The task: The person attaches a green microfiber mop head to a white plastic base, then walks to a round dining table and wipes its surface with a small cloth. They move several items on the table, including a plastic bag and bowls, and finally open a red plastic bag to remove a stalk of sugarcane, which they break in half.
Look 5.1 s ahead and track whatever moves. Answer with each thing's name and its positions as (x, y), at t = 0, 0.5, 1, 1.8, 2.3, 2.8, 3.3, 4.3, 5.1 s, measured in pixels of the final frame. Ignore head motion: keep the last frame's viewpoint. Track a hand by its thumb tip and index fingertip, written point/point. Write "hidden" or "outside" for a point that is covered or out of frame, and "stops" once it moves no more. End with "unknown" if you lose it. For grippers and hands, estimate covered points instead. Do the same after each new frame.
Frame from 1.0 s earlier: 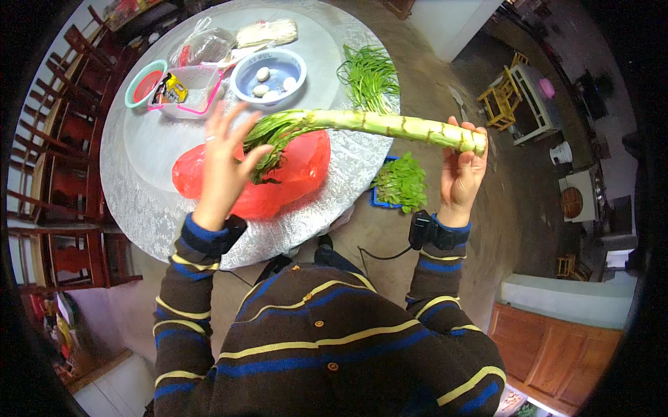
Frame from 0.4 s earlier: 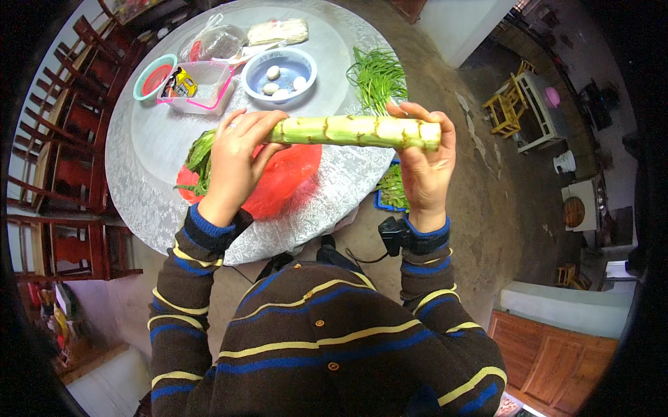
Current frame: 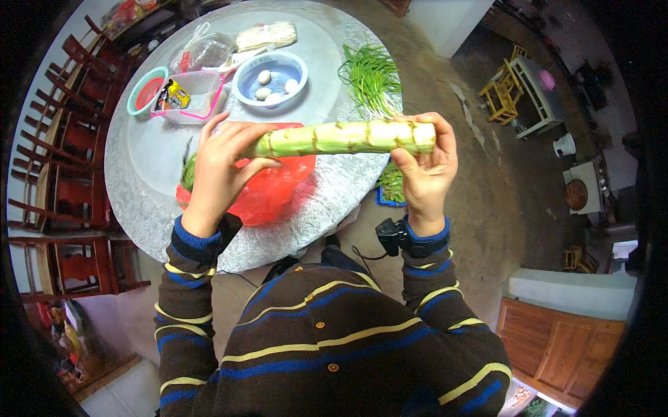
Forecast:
green stalk with leafy top: (313, 140) (309, 140) (313, 139) (283, 148) (286, 164) (287, 181) (285, 187) (261, 220) (377, 169)
left hand: (270, 159)/(270, 127) (278, 152)/(277, 124) (268, 147)/(280, 122) (282, 158)/(277, 138) (287, 175)/(280, 154) (296, 187)/(283, 174) (295, 201)/(280, 179) (292, 269)/(255, 201) (385, 180)/(377, 146)
right hand: (388, 151)/(420, 114) (405, 162)/(430, 126) (418, 155)/(435, 127) (321, 153)/(324, 124) (289, 178)/(298, 161) (288, 174)/(302, 172) (294, 161)/(289, 175) (304, 166)/(272, 197) (379, 197)/(388, 141)

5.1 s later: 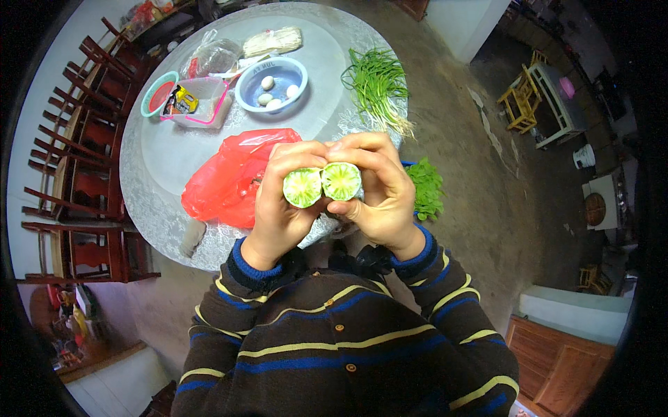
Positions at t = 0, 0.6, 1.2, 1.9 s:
green stalk with leafy top: (324, 183) (306, 182) (409, 262) (551, 266)
left hand: (342, 194)/(321, 160) (330, 197)/(303, 162) (424, 280)/(419, 255) (546, 276)/(559, 259)
right hand: (322, 213)/(332, 155) (312, 224)/(332, 133) (389, 246)/(413, 230) (578, 287)/(583, 282)

